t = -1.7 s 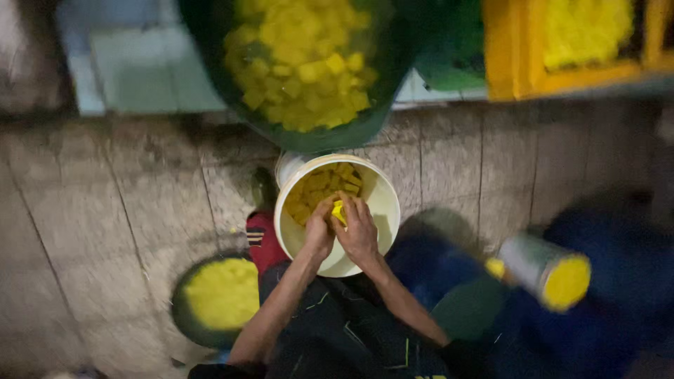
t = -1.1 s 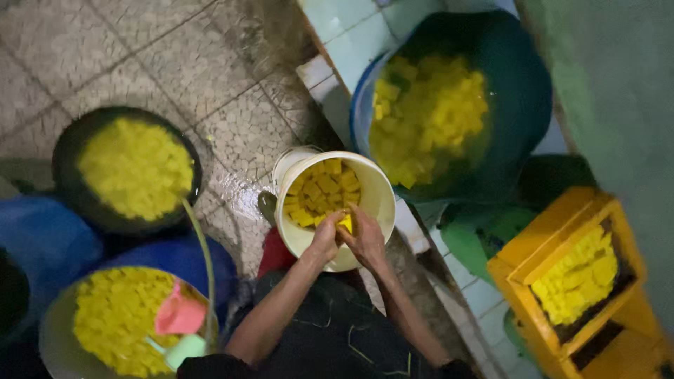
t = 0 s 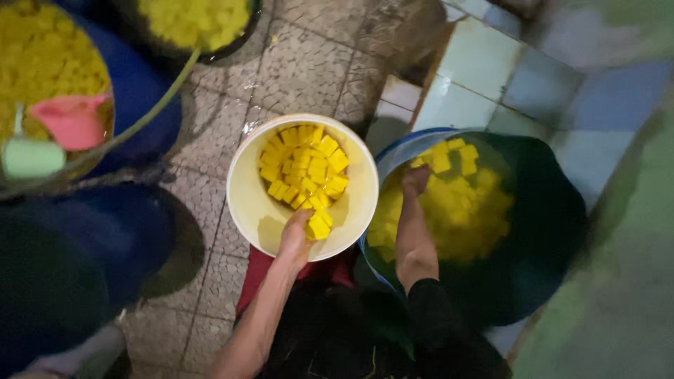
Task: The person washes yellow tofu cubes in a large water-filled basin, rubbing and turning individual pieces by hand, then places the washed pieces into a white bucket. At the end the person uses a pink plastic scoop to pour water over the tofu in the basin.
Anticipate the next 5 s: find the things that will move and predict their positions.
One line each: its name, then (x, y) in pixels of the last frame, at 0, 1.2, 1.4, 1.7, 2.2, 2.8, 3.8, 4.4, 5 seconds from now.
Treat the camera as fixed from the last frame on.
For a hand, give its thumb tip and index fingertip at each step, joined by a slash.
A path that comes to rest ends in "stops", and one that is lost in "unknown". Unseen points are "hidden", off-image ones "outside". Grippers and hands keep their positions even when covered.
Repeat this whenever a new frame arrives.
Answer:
stack of yellow tofu cubes: (319, 224) (335, 192) (344, 189) (313, 183) (287, 198) hidden hidden hidden hidden
left hand: (309, 211)/(316, 207) (323, 179)/(331, 171) (319, 171)/(339, 166) (297, 165)/(309, 156) (217, 223)/(214, 202) (296, 201)/(298, 196) (291, 198)/(295, 192) (386, 215)/(391, 210) (402, 180)/(395, 178)
right hand: (407, 149)/(420, 152) (416, 170)/(428, 164) (355, 212)/(370, 191) (302, 171)/(306, 148) (262, 172)/(272, 150) (429, 145)/(437, 143) (290, 148)/(296, 133) (413, 160)/(415, 157) (424, 172)/(428, 164)

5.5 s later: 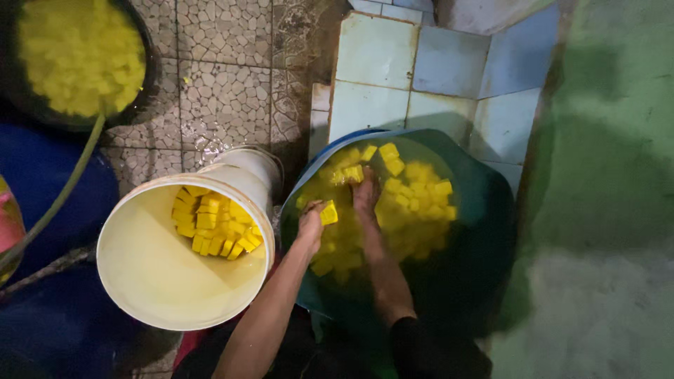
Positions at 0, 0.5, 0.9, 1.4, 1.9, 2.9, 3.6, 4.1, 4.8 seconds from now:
stack of yellow tofu cubes: (327, 213) (333, 209) (336, 213) (335, 223) (334, 217) (312, 231) (211, 229) hidden hidden
left hand: (326, 194)/(326, 191) (330, 182)/(339, 188) (336, 189)/(345, 193) (335, 196)/(347, 202) (322, 185)/(344, 191) (282, 200)/(315, 199) (133, 258)/(134, 235) (146, 256)/(148, 240) (232, 215)/(222, 206)
right hand: (347, 170)/(361, 153) (371, 158)/(388, 148) (369, 156)/(382, 149) (355, 147)/(375, 129) (363, 185)/(370, 171) (302, 254)/(325, 222) (181, 215)/(208, 182) (231, 211)/(235, 192) (305, 180)/(308, 155)

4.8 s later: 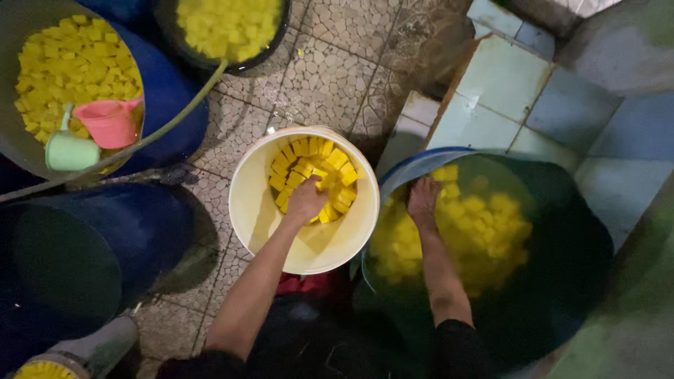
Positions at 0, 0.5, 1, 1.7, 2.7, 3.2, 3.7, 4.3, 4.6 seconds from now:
handful of yellow tofu cubes: hidden (412, 210) (320, 158) hidden hidden hidden hidden hidden hidden
stack of yellow tofu cubes: hidden hidden hidden hidden hidden (421, 238) (423, 220) (420, 217) (415, 213)
left hand: (330, 186)/(321, 174) (328, 188)/(326, 165) (336, 200)/(327, 182) (410, 234)/(404, 227) (441, 208)/(438, 199) (429, 220)/(437, 225) (428, 200)/(433, 197) (416, 194)/(433, 197) (409, 185)/(426, 193)
right hand: (407, 176)/(419, 154) (408, 204)/(411, 194) (312, 159)/(314, 139) (409, 194)/(416, 192) (473, 212)/(487, 202) (483, 223)/(492, 206) (465, 224)/(483, 218) (446, 183)/(458, 176) (466, 198)/(471, 195)

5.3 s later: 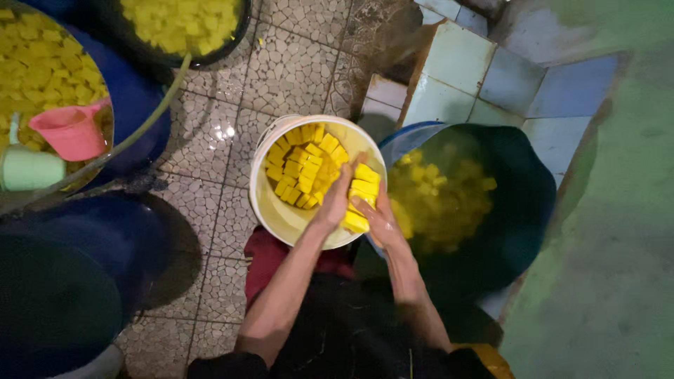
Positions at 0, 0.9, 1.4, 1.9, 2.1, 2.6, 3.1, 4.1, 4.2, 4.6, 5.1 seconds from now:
stack of yellow tofu cubes: (361, 198) (322, 169) hidden hidden hidden hidden hidden hidden hidden hidden hidden
stack of yellow tofu cubes: hidden hidden hidden hidden (391, 170) (411, 184) (422, 179) (415, 177) (419, 175) (417, 178) (293, 170)
left hand: (344, 166)/(364, 166) (253, 197)/(254, 184) (418, 214)/(411, 197) (399, 164)/(393, 150) (396, 160)/(392, 148) (416, 168)/(420, 172) (424, 159)/(430, 160) (413, 164)/(421, 163) (417, 163)/(425, 161) (395, 153)/(420, 156) (261, 185)/(248, 164)
right hand: (358, 195)/(366, 171) (306, 157)/(325, 138) (434, 189)/(440, 186) (419, 174)/(430, 159) (417, 175)/(429, 162) (486, 179)/(499, 180) (458, 173)/(470, 169) (468, 183)/(479, 176) (463, 188)/(474, 178) (417, 203)/(452, 176) (292, 172)/(297, 150)

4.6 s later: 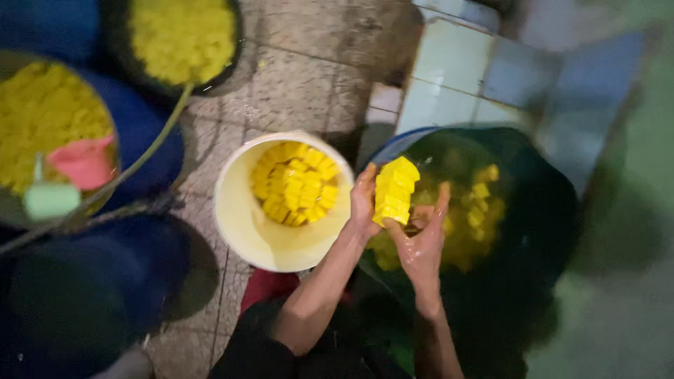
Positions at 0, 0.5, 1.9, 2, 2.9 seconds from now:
pink plastic scoop: (84, 162) (84, 162) (64, 165) (56, 171) (110, 254)
stack of yellow tofu cubes: (395, 192) (274, 189) hidden hidden hidden
left hand: (371, 166)/(400, 167) (227, 208)/(214, 188) (51, 177)/(27, 173) (39, 181)/(9, 175) (126, 276)/(133, 270)
right hand: (393, 219)/(433, 188) (271, 191)/(278, 169) (89, 191)/(79, 140) (56, 193)/(35, 139) (127, 253)/(136, 243)

